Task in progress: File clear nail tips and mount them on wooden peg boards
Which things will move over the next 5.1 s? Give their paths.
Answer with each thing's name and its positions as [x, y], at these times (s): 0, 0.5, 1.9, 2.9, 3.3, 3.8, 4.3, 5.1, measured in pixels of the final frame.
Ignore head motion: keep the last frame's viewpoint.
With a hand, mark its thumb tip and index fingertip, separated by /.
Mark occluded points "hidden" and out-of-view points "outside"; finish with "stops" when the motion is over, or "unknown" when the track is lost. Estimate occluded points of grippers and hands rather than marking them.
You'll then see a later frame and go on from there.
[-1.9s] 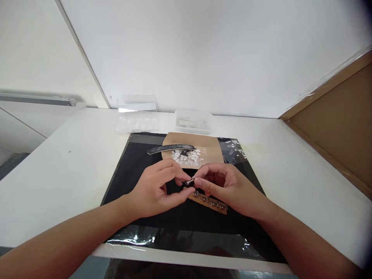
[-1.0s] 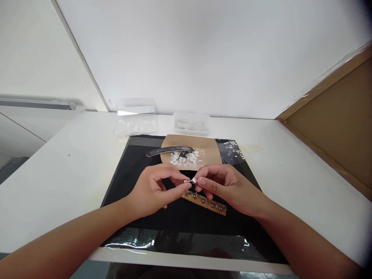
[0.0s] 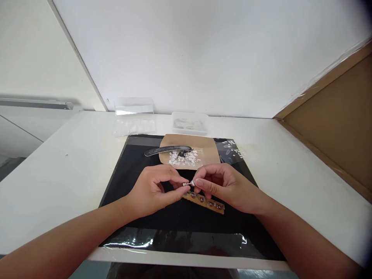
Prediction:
clear nail tip: [192, 182] [194, 181] [197, 183] [197, 182] [198, 183] [196, 178] stops
right hand: [194, 183]/[194, 189] [195, 183]/[194, 186] [200, 183]/[204, 190] [200, 180]/[202, 188] [203, 178]/[203, 189] [200, 177]/[201, 181] [200, 175]/[202, 179] [198, 178]/[200, 181]

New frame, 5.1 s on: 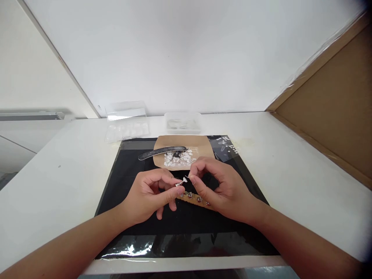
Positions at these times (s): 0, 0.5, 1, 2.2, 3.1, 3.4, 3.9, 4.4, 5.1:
left hand: [183, 191]/[180, 186] [183, 191]/[180, 187] [183, 191]/[180, 186] [181, 193]/[181, 188] [180, 187]/[182, 183] [180, 188]/[182, 184] [180, 188]/[182, 185] [180, 186]/[181, 183] [179, 183]/[183, 179]
right hand: [191, 178]/[194, 181] [191, 177]/[193, 181] [191, 181]/[189, 182] [188, 184]/[188, 185] [188, 183]/[185, 180] [187, 181]/[187, 179] [189, 180]/[189, 179] [197, 167]/[197, 169] [202, 153]/[203, 154]

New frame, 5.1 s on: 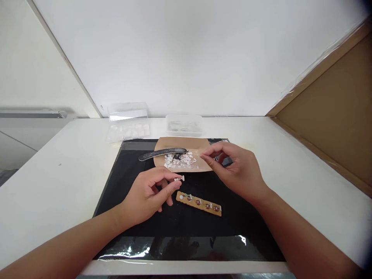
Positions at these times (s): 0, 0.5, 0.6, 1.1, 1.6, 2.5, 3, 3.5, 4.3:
small metal nail tip stand: [179, 179] [177, 177] [180, 180] [184, 187] [184, 192] [183, 197] [181, 200] [181, 202] [179, 198]
clear nail tip: [183, 177] [180, 175] [184, 179] [187, 185] [188, 189] [185, 195] [183, 198] [183, 200] [180, 196]
left hand: [179, 184]/[183, 180] [178, 181]/[182, 178] [180, 183]/[184, 181] [183, 192]/[187, 190] [182, 197]/[186, 193] [178, 203]/[181, 193] [180, 205]/[179, 201] [180, 206]/[180, 200] [171, 188]/[173, 180]
right hand: [203, 156]/[204, 156] [189, 177]/[188, 172] [187, 184]/[185, 179] [185, 191]/[186, 189] [186, 193]/[183, 190] [188, 197]/[186, 196] [187, 199]/[184, 199] [188, 200]/[184, 201] [194, 182]/[194, 181]

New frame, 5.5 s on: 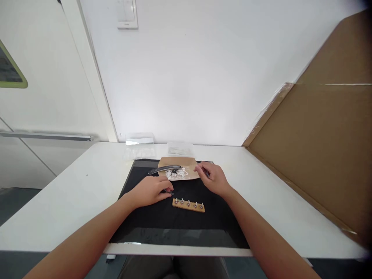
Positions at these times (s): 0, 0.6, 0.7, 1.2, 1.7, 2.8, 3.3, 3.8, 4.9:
clear nail tip: hidden hidden hidden [179, 185] hidden [191, 167] [190, 167] [191, 163] [193, 161]
curved dark nail file: [164, 168] [164, 168] [164, 168] [164, 168] [164, 168] [173, 167] [177, 167] [182, 168] [181, 170]
left hand: [169, 194]/[171, 191] [172, 185]/[176, 180] [174, 181]/[173, 177] [177, 185]/[175, 188] [178, 185]/[181, 177] [173, 167]/[171, 169] [181, 164]/[179, 171] [184, 167]/[183, 174] [183, 170]/[181, 173]
right hand: [197, 167]/[196, 172] [190, 180]/[191, 183] [189, 180]/[189, 183] [176, 190]/[182, 189] [181, 181]/[178, 181] [195, 167]/[194, 171] [192, 168]/[192, 170] [193, 165]/[194, 167] [194, 161]/[195, 165]

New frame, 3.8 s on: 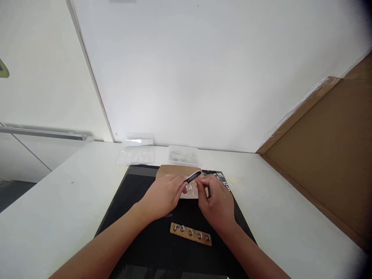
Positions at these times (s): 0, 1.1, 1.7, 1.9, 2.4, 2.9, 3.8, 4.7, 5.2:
clear nail tip: [196, 179] [198, 177] [199, 178] [198, 178] [190, 189] [194, 179] [197, 175] stops
curved dark nail file: [184, 184] [183, 187] [171, 172] [165, 171] [166, 174] [178, 185] [184, 184] [185, 185] [186, 186]
left hand: [186, 184]/[186, 192] [185, 187]/[183, 189] [173, 173]/[172, 173] [169, 170]/[169, 174] [172, 172]/[169, 183] [186, 183]/[187, 196] [186, 184]/[186, 196] [187, 184]/[187, 197] [188, 185]/[188, 198]
right hand: [198, 182]/[199, 185] [200, 178]/[201, 182] [200, 178]/[202, 181] [199, 178]/[200, 181] [191, 190]/[194, 195] [197, 179]/[198, 182] [199, 178]/[200, 186] [197, 178]/[198, 185] [199, 176]/[201, 183]

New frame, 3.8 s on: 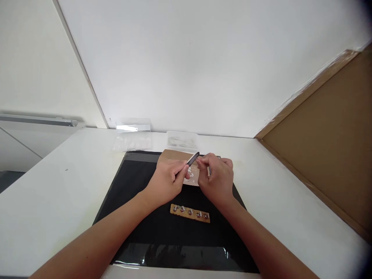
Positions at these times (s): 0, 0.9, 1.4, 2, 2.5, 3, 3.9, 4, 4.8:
clear nail tip: [197, 160] [197, 160] [199, 157] [193, 166] [200, 157] [197, 160] [201, 164] [201, 163] [195, 171]
left hand: [186, 168]/[186, 181] [188, 169]/[187, 181] [188, 170]/[188, 183] [189, 171]/[188, 183] [189, 171]/[188, 183] [189, 171]/[188, 184] [187, 164]/[184, 176] [187, 163]/[184, 174] [194, 171]/[194, 168]

